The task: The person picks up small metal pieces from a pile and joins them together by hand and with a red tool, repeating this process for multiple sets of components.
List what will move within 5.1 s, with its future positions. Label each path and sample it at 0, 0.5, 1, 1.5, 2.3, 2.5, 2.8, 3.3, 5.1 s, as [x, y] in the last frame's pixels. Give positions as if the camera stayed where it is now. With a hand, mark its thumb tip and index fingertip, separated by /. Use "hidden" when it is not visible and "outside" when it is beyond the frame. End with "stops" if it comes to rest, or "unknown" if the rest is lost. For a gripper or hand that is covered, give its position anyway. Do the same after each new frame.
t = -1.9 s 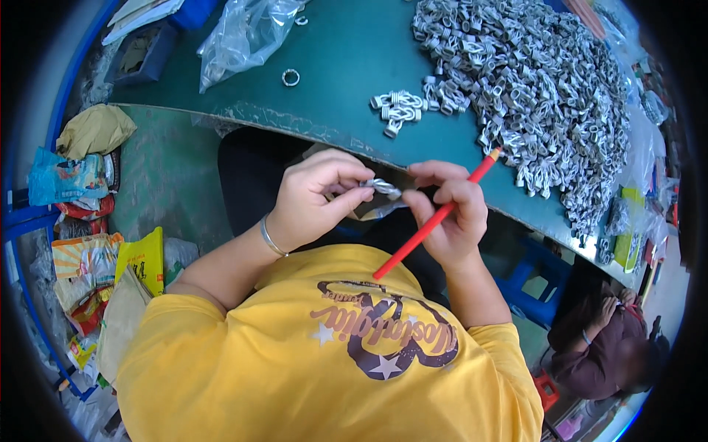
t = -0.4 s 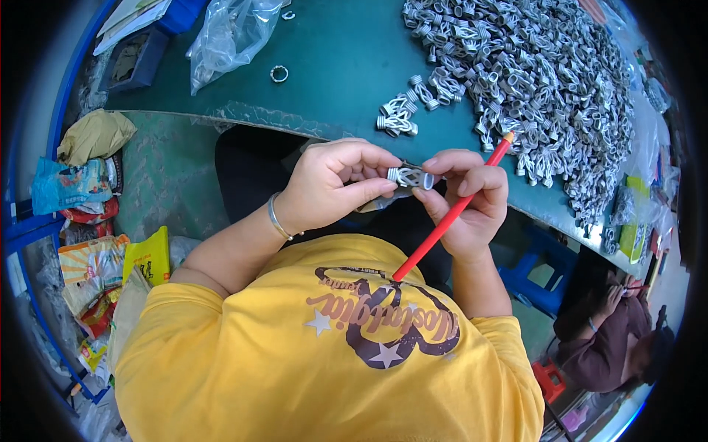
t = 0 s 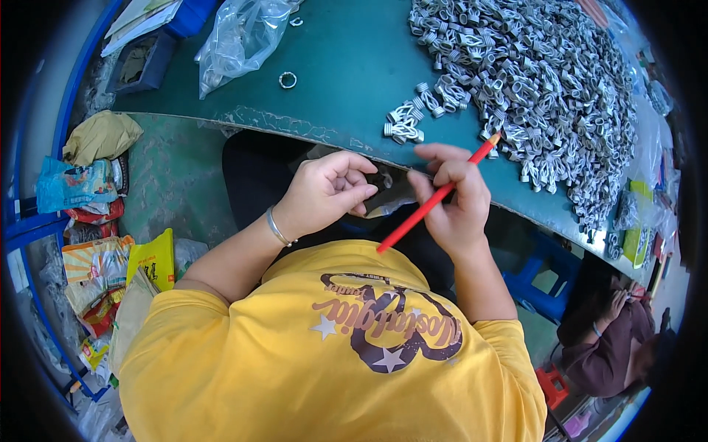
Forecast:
red pencil: [439, 193] [442, 189] [453, 212] [435, 202] [445, 220] [444, 223] [449, 222] [419, 139] [441, 142]
small metal piece: [405, 134] [403, 161] [412, 179] [377, 176] hidden hidden hidden hidden hidden
small metal piece: hidden [406, 129] [406, 129] [406, 129] [406, 186] [405, 191] [400, 189] hidden hidden
left hand: [371, 192]/[375, 174] [382, 171]/[385, 151] [393, 188]/[395, 166] [369, 187]/[367, 171] [396, 194]/[401, 173] [391, 196]/[398, 179] [382, 194]/[388, 174] [369, 179]/[372, 167] [369, 177]/[377, 166]
right hand: [414, 176]/[439, 176] [415, 168]/[440, 172] [417, 192]/[453, 192] [403, 183]/[434, 186] [421, 187]/[443, 192] [414, 193]/[440, 199] [409, 199]/[451, 202] [403, 131]/[420, 125] [436, 126]/[446, 123]

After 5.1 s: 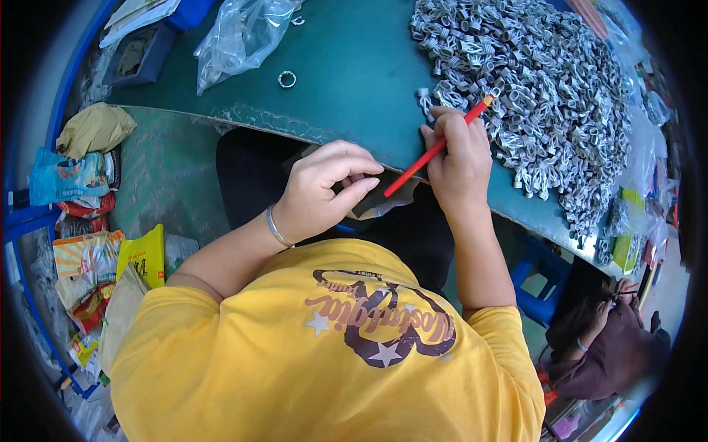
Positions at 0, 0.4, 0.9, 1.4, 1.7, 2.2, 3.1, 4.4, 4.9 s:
red pencil: [438, 147] [452, 211] [452, 219] [445, 166] [454, 141] [456, 147] [417, 223] [440, 209] [426, 215]
small metal piece: [426, 105] [399, 172] [406, 183] hidden hidden hidden hidden hidden hidden
small metal piece: hidden hidden hidden hidden hidden hidden [404, 179] [407, 176] [386, 187]
left hand: [366, 180]/[374, 169] [384, 183]/[390, 156] [383, 192]/[391, 175] [364, 181]/[370, 172] [368, 180]/[373, 173] [375, 174]/[380, 169] [392, 161]/[400, 152] [390, 185]/[392, 161] [364, 191]/[370, 174]
right hand: [434, 131]/[444, 129] [425, 173]/[448, 179] [414, 194]/[454, 198] [436, 147]/[447, 144] [452, 121]/[457, 114] [448, 127]/[458, 128] [399, 187]/[416, 187] [410, 187]/[442, 186] [389, 199]/[421, 199]

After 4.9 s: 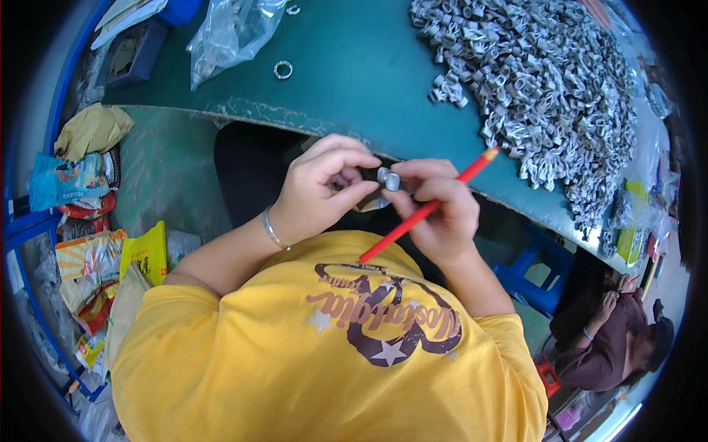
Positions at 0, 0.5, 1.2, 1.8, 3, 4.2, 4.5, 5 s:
red pencil: [429, 207] [444, 153] [449, 197] [446, 212] [454, 198] [430, 205] [559, 140] [673, 165]
small metal piece: hidden [420, 116] [407, 157] [403, 178] hidden hidden hidden hidden
small metal piece: hidden hidden hidden hidden [406, 165] [394, 179] hidden hidden
left hand: [365, 183]/[371, 165] [368, 173]/[373, 163] [389, 163]/[394, 140] [388, 180]/[395, 162] [389, 174]/[392, 148] [385, 194]/[386, 174] [383, 145]/[386, 136] [382, 138]/[385, 131]
right hand: [391, 191]/[424, 190] [434, 138]/[440, 131] [423, 167]/[450, 170] [403, 190]/[449, 189] [429, 169]/[453, 168] [399, 180]/[430, 186] [553, 101]/[571, 121] [672, 156]/[673, 165]

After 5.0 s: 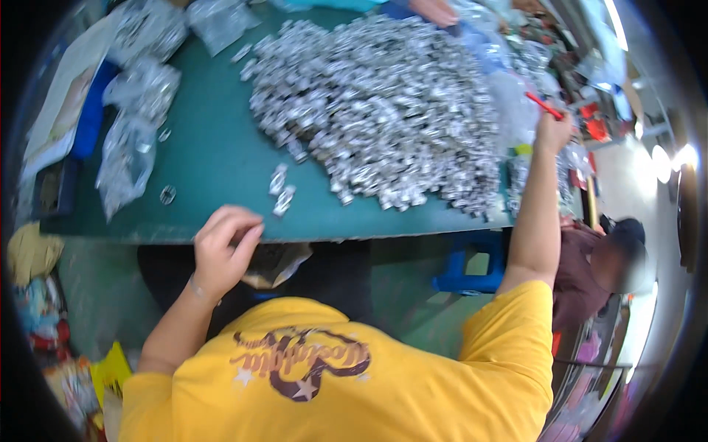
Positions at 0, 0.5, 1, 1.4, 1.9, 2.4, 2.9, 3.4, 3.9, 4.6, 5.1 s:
red pencil: [549, 108] [337, 219] [319, 257] [325, 267] [307, 229] [332, 250] [331, 251] [315, 270] [325, 238] [324, 234] [307, 215]
small metal piece: [284, 200] [281, 210] [280, 243] [280, 253] hidden hidden hidden hidden hidden hidden hidden
small metal piece: [278, 179] [278, 179] [278, 179] [278, 179] [278, 179] [275, 236] [281, 248] [270, 258] hidden hidden hidden
heap of metal pieces: [382, 108] [382, 108] [382, 108] [382, 108] [382, 108] [382, 108] [382, 108] [382, 108] [382, 108] [377, 111] [373, 123]
left hand: [255, 226]/[255, 220] [269, 208]/[272, 200] [273, 255]/[266, 224] [267, 260]/[266, 244] [253, 257]/[249, 247] [265, 251]/[263, 229] [274, 263]/[272, 250] [265, 266]/[261, 251] [248, 186]/[248, 172] [293, 60]/[292, 47] [271, 104]/[270, 85]
right hand: [545, 101]/[549, 109] [318, 194]/[329, 194] [293, 243]/[312, 234] [289, 260]/[322, 242] [284, 221]/[295, 215] [291, 222]/[313, 223] [296, 239]/[313, 232] [281, 263]/[308, 252] [299, 220]/[317, 224] [302, 214]/[319, 220] [291, 207]/[300, 197]

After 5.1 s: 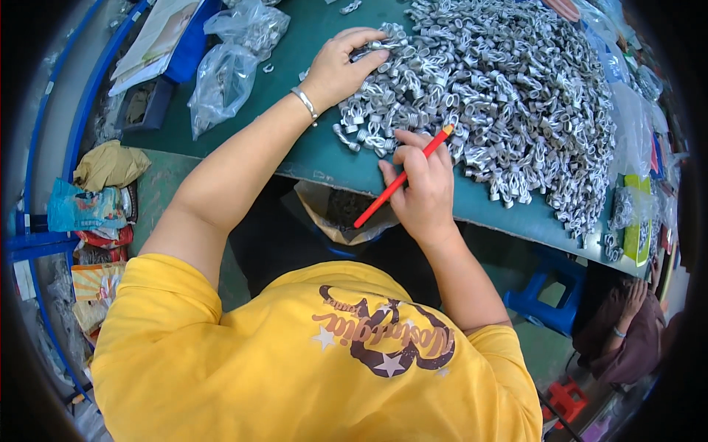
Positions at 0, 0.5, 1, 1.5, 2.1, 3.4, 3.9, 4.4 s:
red pencil: [404, 177] [405, 184] [431, 198] [424, 213] [413, 232] [403, 253] [422, 209] [409, 244]
heap of metal pieces: [492, 99] [487, 95] [475, 100] stops
small metal piece: hidden hidden [396, 167] [382, 175] [378, 202] [367, 225] hidden hidden
small metal piece: hidden hidden hidden hidden [410, 173] [410, 173] [400, 183] [363, 217]
left hand: [384, 54]/[384, 37] [375, 124]/[386, 99] [366, 171]/[376, 158] [369, 181]/[368, 163] [361, 212]/[361, 192] [355, 227]/[359, 211] [354, 221]/[358, 197] [352, 226]/[353, 204]
right hand: [389, 165]/[400, 155] [389, 168]/[402, 169] [417, 162]/[434, 175] [409, 179]/[427, 184] [381, 209]/[407, 212] [361, 240]/[398, 235] [403, 192]/[417, 193] [387, 215]/[406, 218]

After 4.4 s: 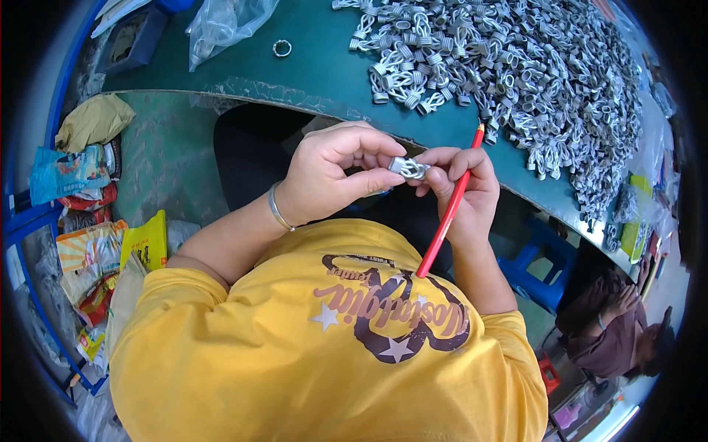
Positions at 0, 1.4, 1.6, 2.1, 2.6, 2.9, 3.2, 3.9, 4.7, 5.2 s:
red pencil: [452, 204] [447, 203] [459, 163] [466, 187] [453, 196] [451, 203] [461, 153] [476, 184] [440, 191] [433, 141]
small metal piece: [433, 102] [433, 102] [433, 102] [420, 141] [414, 164] [417, 173] hidden hidden hidden hidden
small metal piece: hidden hidden hidden hidden hidden hidden hidden [431, 147] [396, 159] hidden
left hand: [391, 178]/[395, 152] [381, 182]/[383, 161] [376, 169]/[378, 150] [395, 163]/[399, 130] [397, 178]/[405, 155] [376, 171]/[383, 153] [372, 157]/[375, 138] [391, 148]/[394, 125] [374, 165]/[380, 147] [375, 152]/[385, 117]
right hand: [430, 169]/[450, 175] [413, 181]/[448, 185] [436, 142]/[456, 145] [449, 141]/[472, 153] [427, 171]/[459, 173] [409, 185]/[455, 182] [417, 138]/[443, 141] [445, 145]/[468, 154] [399, 175]/[439, 173] [410, 120]/[429, 122]

